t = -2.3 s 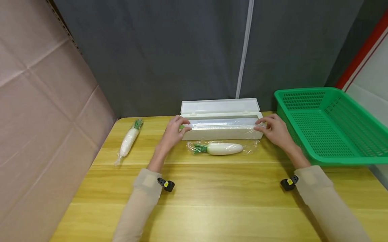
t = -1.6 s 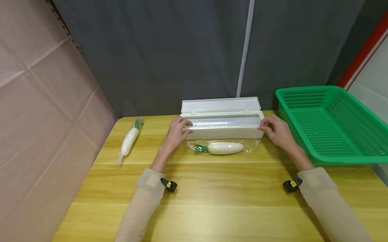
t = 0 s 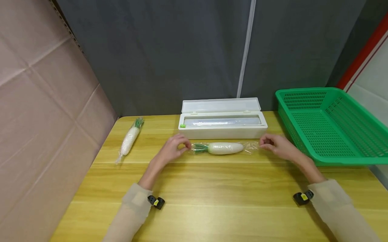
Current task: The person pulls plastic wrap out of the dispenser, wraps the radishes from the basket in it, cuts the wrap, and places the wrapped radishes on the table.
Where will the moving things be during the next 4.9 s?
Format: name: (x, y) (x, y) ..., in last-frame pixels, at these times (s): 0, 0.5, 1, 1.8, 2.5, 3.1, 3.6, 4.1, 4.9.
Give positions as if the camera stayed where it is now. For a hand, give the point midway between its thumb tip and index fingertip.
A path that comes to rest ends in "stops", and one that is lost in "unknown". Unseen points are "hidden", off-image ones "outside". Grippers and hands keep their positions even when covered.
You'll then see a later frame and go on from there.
white radish with green top: (221, 148) (221, 148) (221, 148) (221, 147) (221, 143) (221, 136) stops
clear plastic wrap sheet: (223, 147) (223, 147) (223, 147) (222, 147) (221, 143) (222, 136) stops
left hand: (189, 149) (191, 152) (190, 153) (194, 147) (191, 145) (188, 136) (188, 135) stops
right hand: (262, 147) (258, 151) (257, 150) (250, 149) (254, 141) (259, 132) stops

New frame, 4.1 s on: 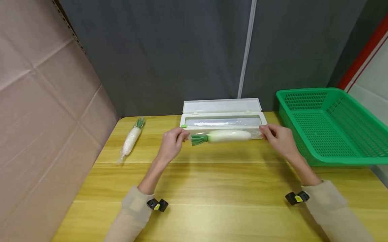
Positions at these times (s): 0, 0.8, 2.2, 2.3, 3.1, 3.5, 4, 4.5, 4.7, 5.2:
white radish with green top: (223, 136) (223, 134) (224, 137) (224, 135) (211, 131) (206, 129) (197, 130) (183, 132) (175, 132) (164, 136)
clear plastic wrap sheet: (224, 136) (224, 134) (224, 136) (224, 135) (210, 130) (205, 128) (197, 129) (183, 131) (175, 131) (164, 135)
left hand: (187, 135) (188, 134) (191, 128) (190, 125) (208, 133) (205, 128) (194, 125) (181, 125) (174, 126) (162, 128)
right hand: (264, 132) (261, 131) (244, 141) (243, 140) (226, 139) (219, 142) (220, 143) (226, 142) (229, 141) (236, 140)

